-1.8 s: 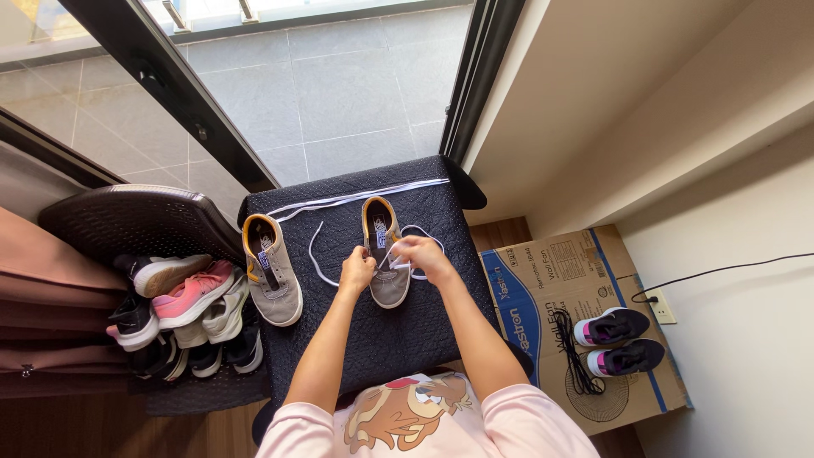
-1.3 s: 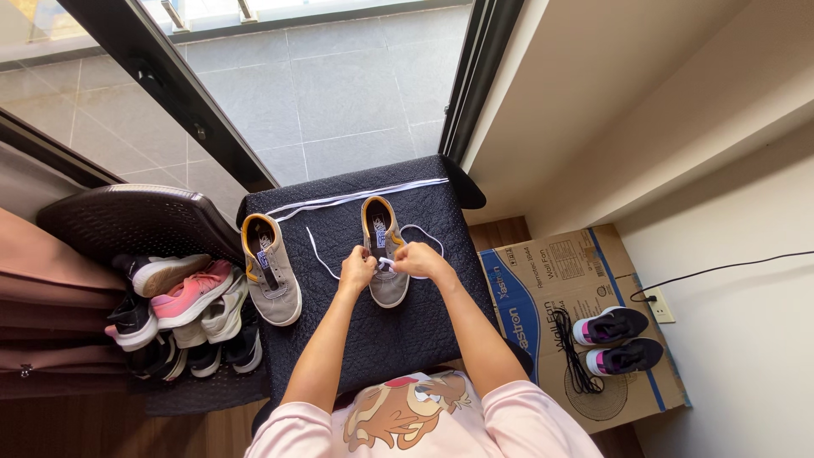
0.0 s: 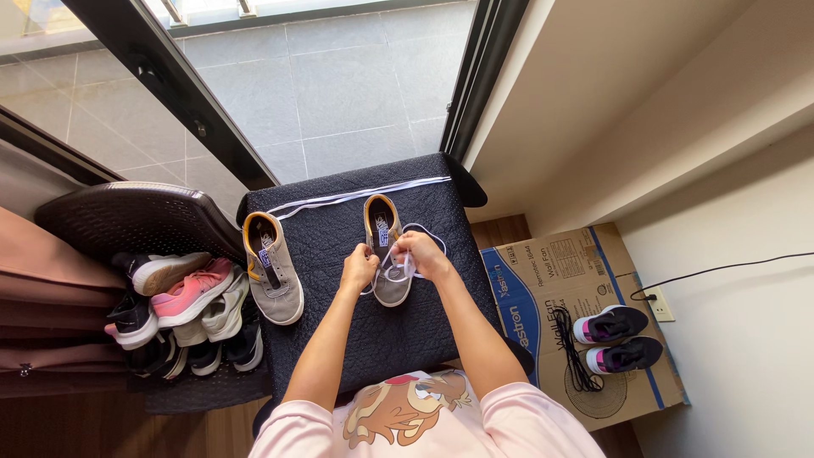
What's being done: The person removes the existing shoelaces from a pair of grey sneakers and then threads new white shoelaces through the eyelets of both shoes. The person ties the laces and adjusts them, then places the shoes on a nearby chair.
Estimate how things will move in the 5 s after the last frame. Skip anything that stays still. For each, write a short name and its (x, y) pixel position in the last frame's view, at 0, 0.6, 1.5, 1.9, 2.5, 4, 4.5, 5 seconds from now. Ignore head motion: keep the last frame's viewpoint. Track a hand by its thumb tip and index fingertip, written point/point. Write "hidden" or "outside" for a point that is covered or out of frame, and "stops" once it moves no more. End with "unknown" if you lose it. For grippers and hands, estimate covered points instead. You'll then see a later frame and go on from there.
white shoelace: (397, 263) (399, 265) (401, 268) (402, 268) (402, 268) (394, 266) (395, 269) (357, 263)
left hand: (375, 256)/(369, 252) (375, 257)/(369, 252) (376, 257)/(369, 253) (377, 256)/(370, 252) (385, 259)/(368, 255) (349, 255)/(350, 258) (398, 272)/(394, 263) (321, 245)/(301, 229)
right hand: (397, 239)/(395, 242) (391, 236)/(383, 248) (392, 258)/(398, 257) (398, 257)/(401, 262) (391, 262)/(399, 257) (400, 239)/(403, 239) (385, 249)/(387, 250) (387, 252)/(403, 243)

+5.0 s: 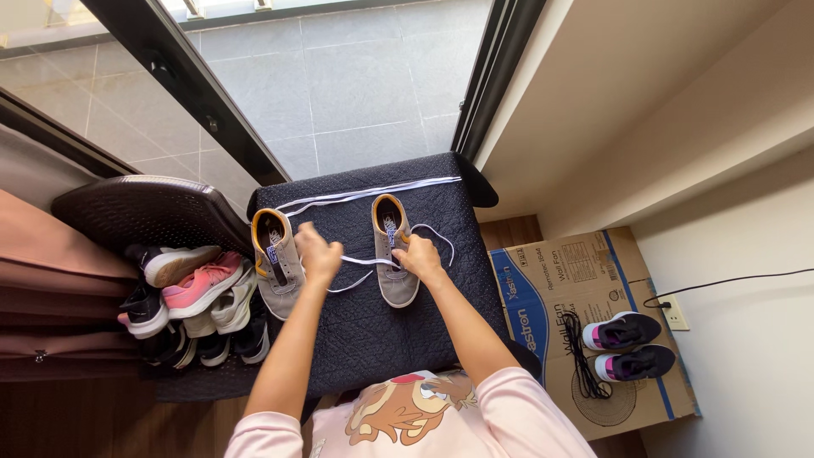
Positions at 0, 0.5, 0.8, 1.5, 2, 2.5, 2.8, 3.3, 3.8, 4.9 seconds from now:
white shoelace: (364, 262) (341, 258) (341, 258) (345, 258) (367, 245) (346, 255) (366, 241) (343, 267) stops
left hand: (328, 243)/(309, 227) (397, 269)/(397, 246) (396, 266)/(396, 265) (400, 267)/(401, 264) (358, 235)/(363, 237) (390, 270)/(385, 259) (366, 233)/(373, 235) (398, 269)/(388, 268) (388, 240)/(382, 251) (389, 261)/(383, 263)
right hand: (394, 252)/(411, 243) (406, 245)/(405, 252) (409, 247)/(407, 251) (408, 247)/(408, 246) (410, 246)/(410, 243) (407, 247)/(408, 243) (408, 247)/(409, 244) (407, 247)/(408, 244) (406, 248)/(408, 244) (395, 262)/(408, 258)

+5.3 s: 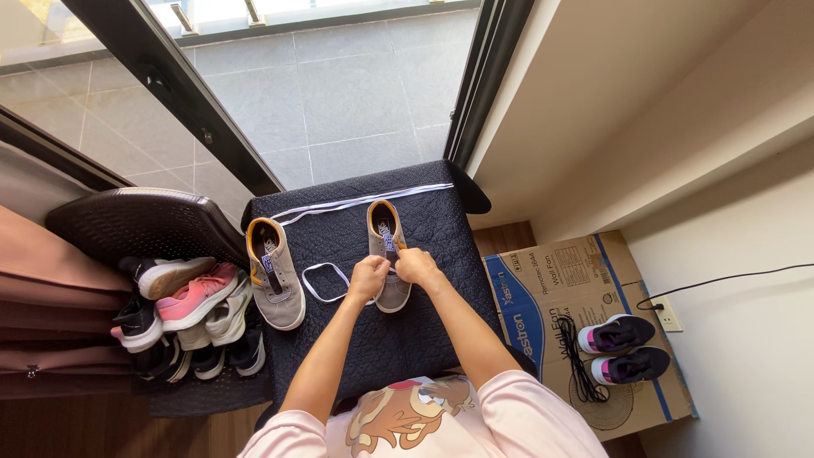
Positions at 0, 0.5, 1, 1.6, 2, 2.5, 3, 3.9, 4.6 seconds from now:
white shoelace: (338, 275) (339, 274) (341, 272) (340, 274) (343, 272) (343, 271) (360, 267) (354, 270) (345, 261)
left hand: (388, 262)/(385, 270) (392, 269)/(391, 259) (390, 272)/(390, 267) (390, 273)/(391, 267) (396, 275)/(388, 269) (396, 273)/(386, 277) (376, 249)/(374, 265) (316, 243)/(282, 229) (326, 261)/(336, 262)
right hand: (400, 262)/(402, 261) (394, 264)/(398, 263) (402, 274)/(403, 269) (402, 272)/(402, 269) (403, 270)/(405, 267) (389, 262)/(402, 267) (396, 270)/(404, 268) (371, 247)/(373, 252) (363, 235)/(363, 240)

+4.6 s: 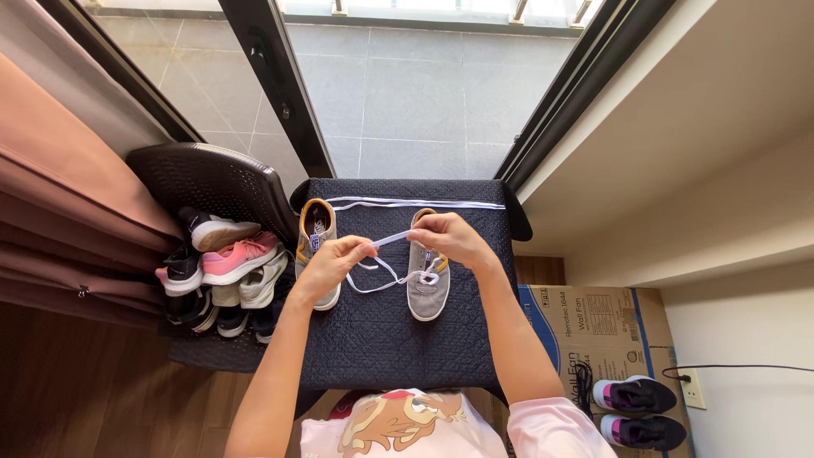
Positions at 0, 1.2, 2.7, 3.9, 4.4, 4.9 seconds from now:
white shoelace: (387, 254) (354, 246) (380, 275) (347, 249) (361, 273) (353, 280)
left hand: (369, 250)/(376, 253) (311, 204)/(323, 206) (375, 223)/(378, 237) (345, 219)/(348, 230) (385, 224)/(389, 239) (396, 230)/(400, 241)
right hand: (410, 234)/(408, 238) (368, 244)/(366, 250) (380, 249)/(378, 252) (410, 255)/(411, 255) (389, 242)/(392, 241) (392, 237)/(398, 231)

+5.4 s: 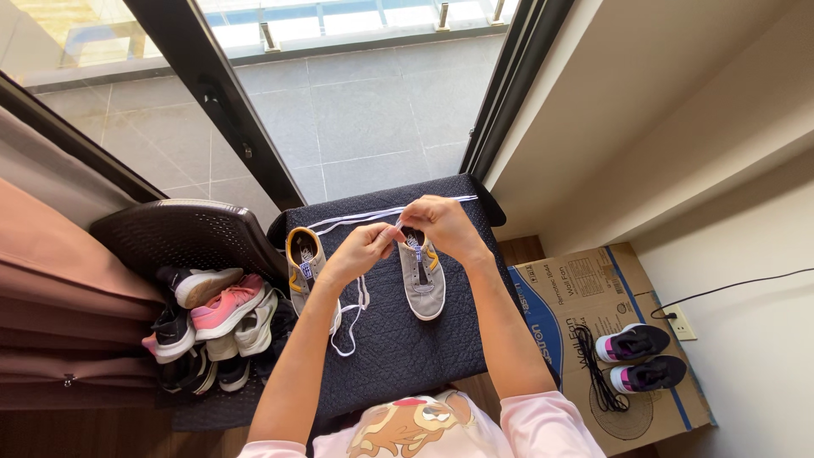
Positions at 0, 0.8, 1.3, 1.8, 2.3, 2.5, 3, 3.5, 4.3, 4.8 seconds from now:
grey sneaker with yellow trim: (421, 268) (421, 268) (421, 268) (421, 268) (415, 264) (417, 265) (434, 254) (490, 242) stops
grey sneaker with yellow trim: (309, 276) (309, 276) (309, 276) (309, 276) (308, 270) (306, 274) (361, 266) (446, 244) (457, 243) (456, 241)
white shoelace: (361, 286) (393, 196) (392, 203) (384, 207) (379, 202) stops
left hand: (397, 229)/(403, 245) (297, 197)/(298, 198) (311, 197)/(310, 197) (314, 193)/(310, 193) (323, 243)/(309, 239) (324, 257)/(310, 248) (375, 239)/(371, 223) (464, 227)/(460, 210) (451, 228)/(424, 223) (460, 242)/(447, 245)
right hand: (403, 219)/(400, 215) (496, 168)/(496, 167) (479, 174)/(480, 174) (455, 172)/(455, 168) (390, 218)/(397, 218) (390, 246)/(402, 235) (426, 230)/(431, 217) (484, 219)/(483, 211) (501, 208)/(515, 202) (492, 220)/(506, 219)

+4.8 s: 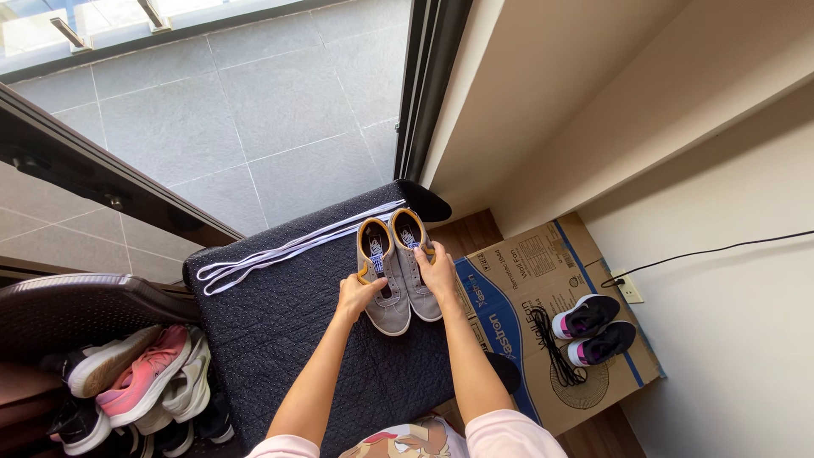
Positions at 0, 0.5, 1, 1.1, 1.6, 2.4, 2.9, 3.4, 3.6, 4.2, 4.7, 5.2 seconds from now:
black sneaker with white sole: (81, 426) (81, 426) (81, 426) (81, 426) (81, 426) (81, 426) (81, 426) (63, 418) (91, 398) (94, 379) (14, 380) (97, 354)
black sneaker with white sole: (106, 363) (106, 363) (106, 363) (106, 363) (106, 363) (106, 363) (106, 363) (81, 365) (95, 355) (126, 342) (87, 353) (168, 345)
left hand: (385, 282)/(373, 283) (388, 279)/(376, 278) (293, 249)/(277, 240) (258, 256)/(242, 246) (111, 376)/(94, 361) outside outside outside (21, 430)/outside (21, 407)/(28, 398) outside outside
right hand: (417, 250)/(434, 242) (418, 247)/(434, 238) (371, 229)/(379, 214) (341, 230)/(347, 215) (162, 331)/(163, 309) outside outside outside outside (15, 363)/(9, 352) outside (57, 436)/(43, 439)

